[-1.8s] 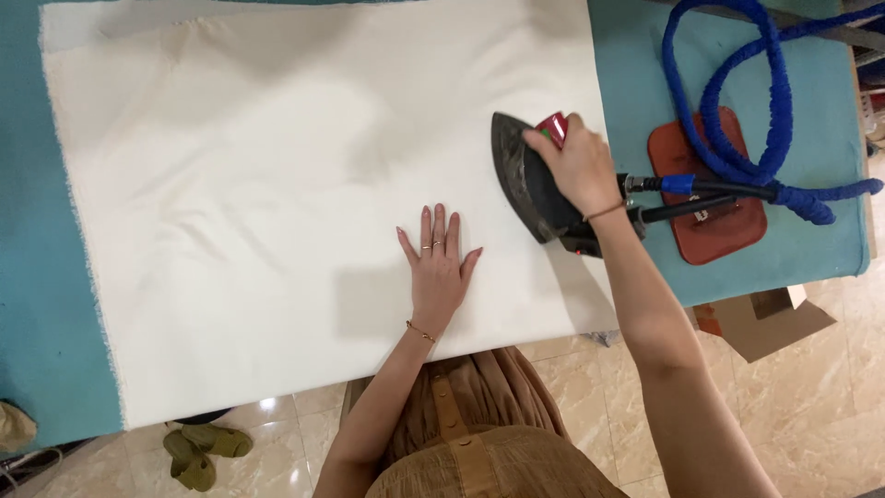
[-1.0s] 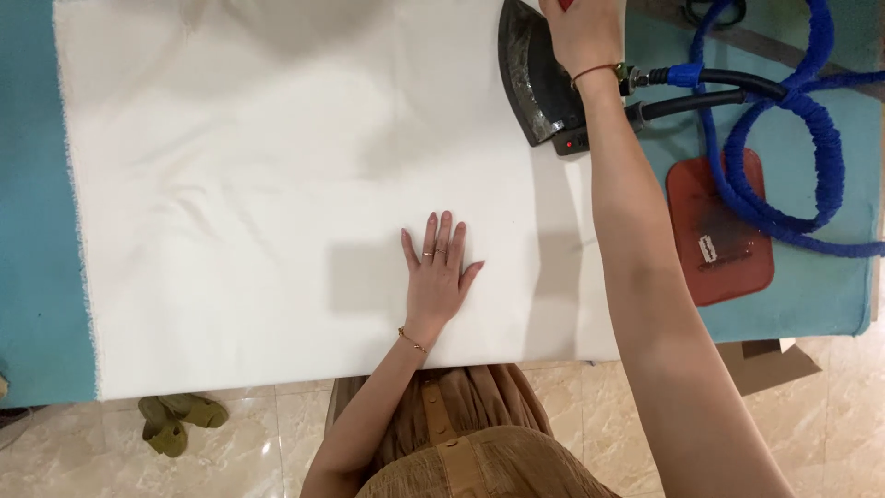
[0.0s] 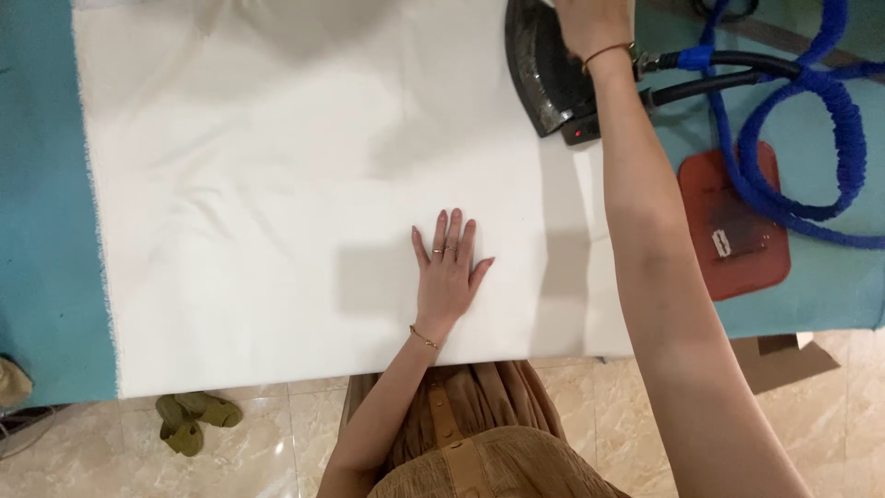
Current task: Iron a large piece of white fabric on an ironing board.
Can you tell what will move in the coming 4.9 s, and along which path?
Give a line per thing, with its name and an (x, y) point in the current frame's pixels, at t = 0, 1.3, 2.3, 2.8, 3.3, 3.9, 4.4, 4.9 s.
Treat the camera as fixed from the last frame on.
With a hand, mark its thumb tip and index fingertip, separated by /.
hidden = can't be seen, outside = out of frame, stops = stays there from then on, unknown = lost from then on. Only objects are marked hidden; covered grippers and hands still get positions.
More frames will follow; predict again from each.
black steam iron with red handle: (559, 62) (532, 48) (530, 112) (557, 252) (571, 208) (563, 97) (555, 163) (467, 234)
left hand: (492, 261)/(469, 220) (498, 257)/(475, 218) (494, 250)/(469, 213) (492, 248)/(467, 211) (474, 252)/(460, 223) (506, 280)/(502, 260) (455, 273)/(441, 251) (363, 276)/(342, 257)
right hand: outside outside (504, 43)/(529, 57) (532, 219)/(564, 223) (532, 191)/(567, 177) (526, 65)/(558, 40) (512, 146)/(544, 124) (422, 235)/(461, 206)

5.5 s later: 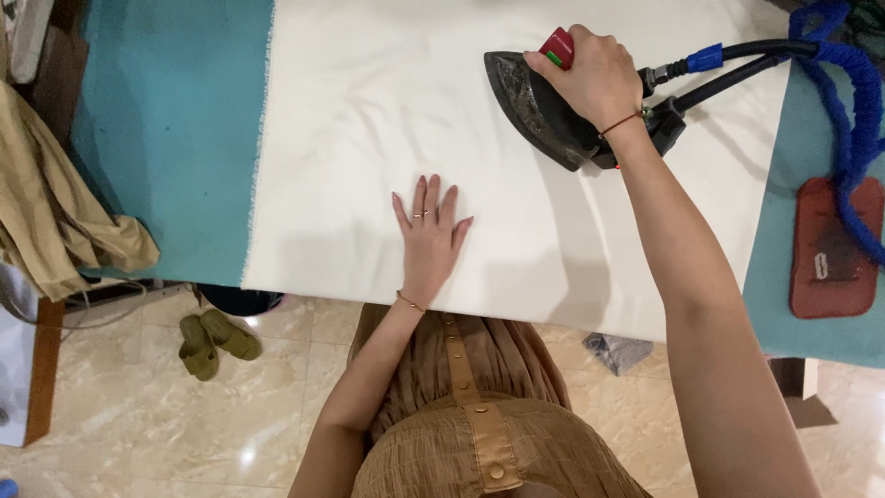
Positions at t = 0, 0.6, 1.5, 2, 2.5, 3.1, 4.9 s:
black steam iron with red handle: (564, 107) (558, 103) (569, 64) (590, 6) (587, 71) (582, 158) (637, 5)
left hand: (472, 219)/(452, 188) (463, 213)/(445, 182) (484, 206)/(468, 175) (512, 204)/(495, 170) (513, 205)/(495, 172) (503, 213)/(491, 180) (521, 208)/(504, 174)
right hand: (527, 60)/(568, 63) (523, 56)/(568, 49) outside/(581, 6) outside unknown

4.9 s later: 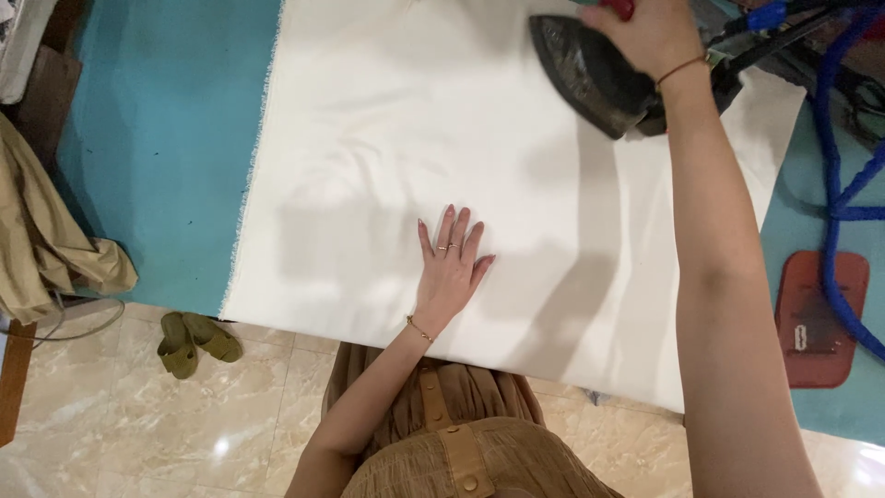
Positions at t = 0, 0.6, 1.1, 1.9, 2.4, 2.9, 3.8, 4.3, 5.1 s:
black steam iron with red handle: (611, 72) (554, 156) (557, 50) (563, 49) (569, 48) (570, 196) (490, 289) (461, 216) (460, 213)
left hand: (493, 259)/(477, 224) (491, 259)/(479, 224) (495, 257)/(483, 224) (499, 252)/(486, 219) (499, 251)/(486, 218) (492, 256)/(480, 224) (276, 231)/(257, 204) (250, 219)/(234, 191) (235, 213)/(234, 183)
right hand: (595, 20)/outside (515, 121)/(560, 123) outside outside outside (545, 154)/(585, 153) (446, 287)/(481, 265) (422, 191)/(464, 182) (419, 185)/(461, 176)

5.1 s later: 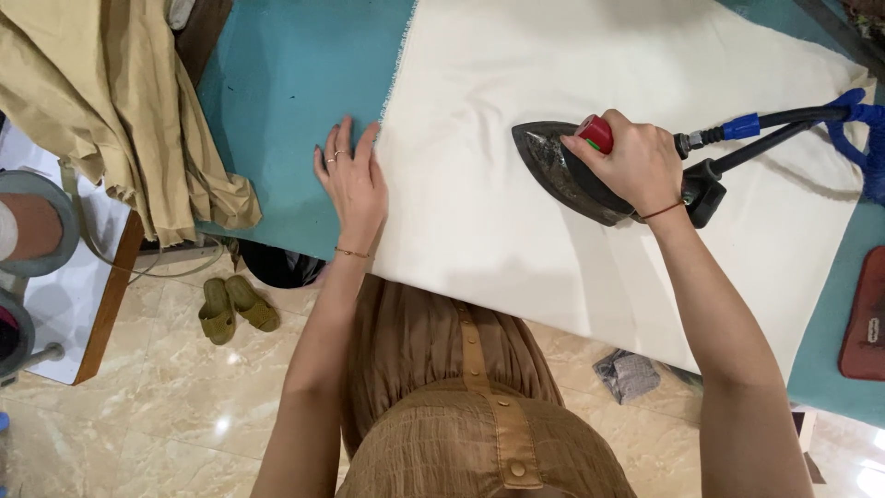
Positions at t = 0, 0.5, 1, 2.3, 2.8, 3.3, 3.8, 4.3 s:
black steam iron with red handle: (597, 172) (600, 168) (601, 163) (610, 77) (610, 61) (601, 97) (585, 242) (468, 188)
left hand: (368, 156)/(373, 126) (380, 131)/(381, 108) (383, 115)/(393, 95) (382, 110)/(393, 91) (380, 115)/(391, 93) (379, 117)/(386, 91) (373, 128)/(381, 99) (348, 135)/(356, 111)
right hand: (564, 140)/(601, 137) (565, 136)/(602, 132) (561, 142)/(600, 134) (582, 21)/(613, 15) outside (574, 48)/(607, 34) (545, 266)/(573, 239) (421, 180)/(466, 169)

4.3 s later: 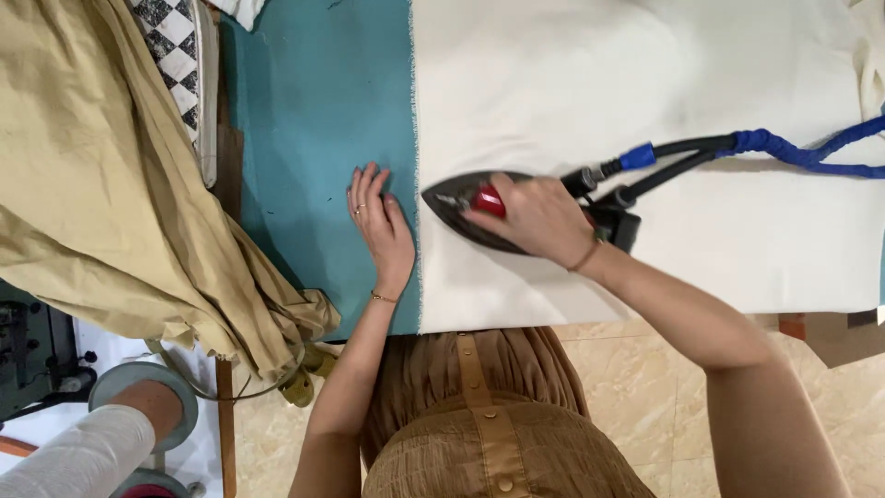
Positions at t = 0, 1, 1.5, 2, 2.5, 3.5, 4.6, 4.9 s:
black steam iron with red handle: (514, 212) (503, 185) (538, 204) (519, 172) (489, 115) (538, 222) (529, 77) (544, 56)
left hand: (388, 196)/(388, 172) (434, 55)/(437, 25) (428, 7)/outside (422, 0)/outside outside outside (411, 3)/outside (414, 97)/(387, 65)
right hand: (470, 220)/(506, 192) (455, 186)/(491, 158) (492, 225)/(524, 195) (473, 180)/(515, 163) (447, 84)/(491, 82) (496, 236)/(529, 214) (486, 33)/(528, 30) (495, 12)/(538, 5)

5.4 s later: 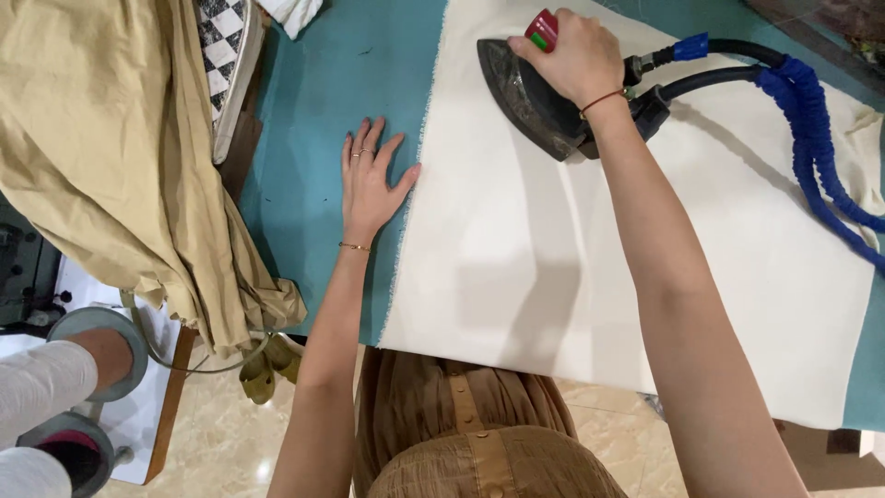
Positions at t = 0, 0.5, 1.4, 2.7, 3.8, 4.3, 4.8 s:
black steam iron with red handle: (553, 97) (520, 183) (488, 89) (487, 67) (505, 42) (506, 30) (507, 20)
left hand: (418, 166)/(400, 136) (421, 170)/(400, 135) (418, 160)/(394, 124) (412, 158)/(395, 120) (421, 154)/(403, 117) stops
right hand: (510, 45)/(555, 42) (480, 152)/(519, 149) (454, 15)/(493, 39) outside outside unknown

